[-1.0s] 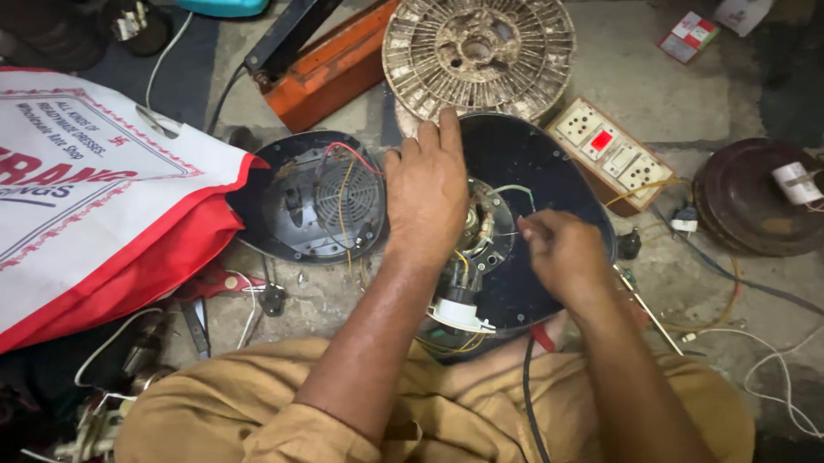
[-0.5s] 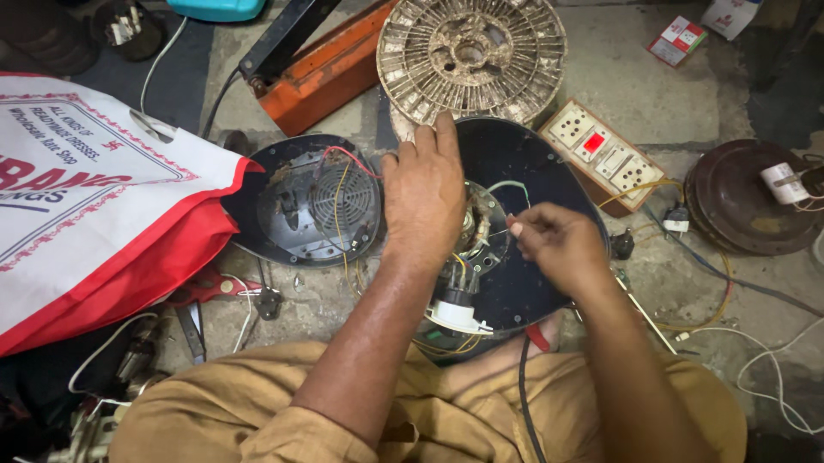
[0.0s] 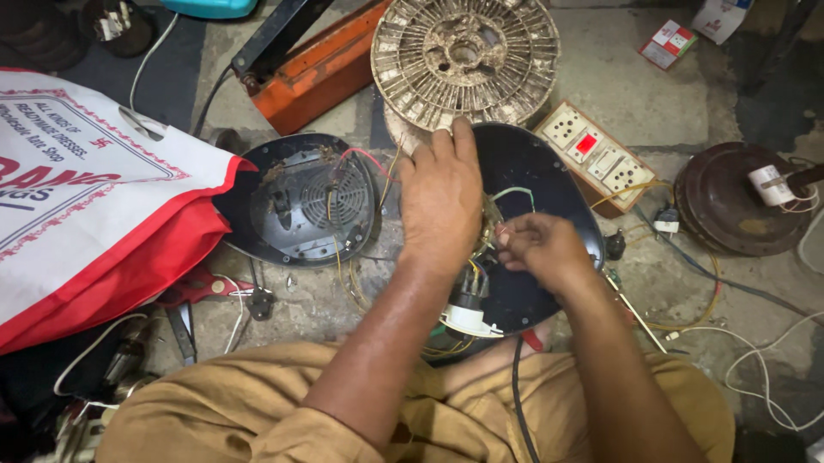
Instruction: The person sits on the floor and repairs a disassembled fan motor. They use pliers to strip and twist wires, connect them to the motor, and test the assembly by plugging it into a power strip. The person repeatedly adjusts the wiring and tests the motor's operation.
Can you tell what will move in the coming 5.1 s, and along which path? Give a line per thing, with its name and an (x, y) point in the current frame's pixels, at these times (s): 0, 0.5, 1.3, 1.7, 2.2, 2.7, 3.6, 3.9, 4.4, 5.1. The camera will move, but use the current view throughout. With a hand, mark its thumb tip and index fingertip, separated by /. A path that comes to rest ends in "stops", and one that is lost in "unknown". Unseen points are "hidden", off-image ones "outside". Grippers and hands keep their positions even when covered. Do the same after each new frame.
small beige sandpaper scrap: (501, 234) (509, 233) (521, 230) (528, 233) (523, 236) (527, 241) (534, 252) (520, 240) (517, 243) (533, 248)
left hand: (458, 170)/(450, 115) (462, 172)/(445, 119) (466, 168)/(464, 120) (482, 171)/(479, 115) (484, 171)/(478, 117) (478, 167)/(475, 114) stops
right hand: (505, 240)/(501, 235) (527, 201)/(520, 200) (526, 232)/(519, 228) (528, 238)/(521, 232) (521, 239)/(521, 239) (614, 201)/(613, 198) (534, 239)/(534, 229) (519, 234)/(519, 226) (527, 242)/(522, 233) (539, 240)/(537, 230)

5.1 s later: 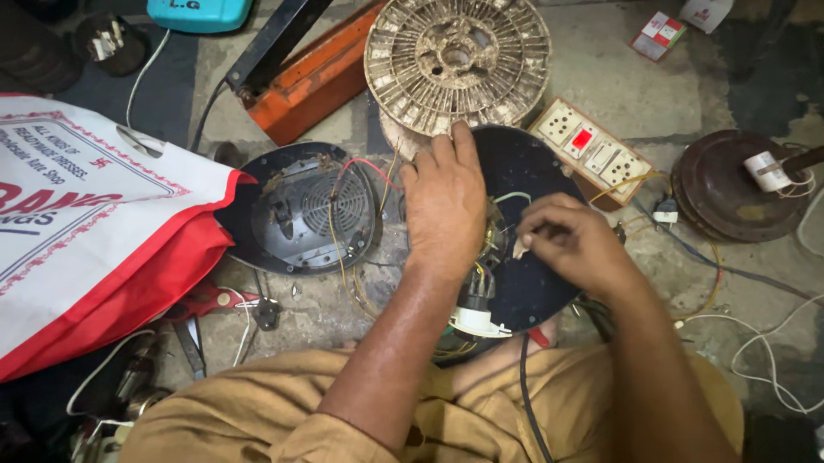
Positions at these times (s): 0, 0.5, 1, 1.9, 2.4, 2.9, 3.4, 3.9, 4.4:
small beige sandpaper scrap: (520, 247) (531, 229) (568, 217) (553, 217) (523, 238) (526, 241) (507, 228) (546, 197) (505, 233)
right hand: (526, 239)/(524, 229) (536, 221)/(536, 208) (573, 207)/(573, 190) (548, 217)/(546, 201) (532, 220)/(527, 206) (534, 251)/(524, 231) (508, 239)/(512, 233) (535, 210)/(527, 207) (507, 232)/(503, 235)

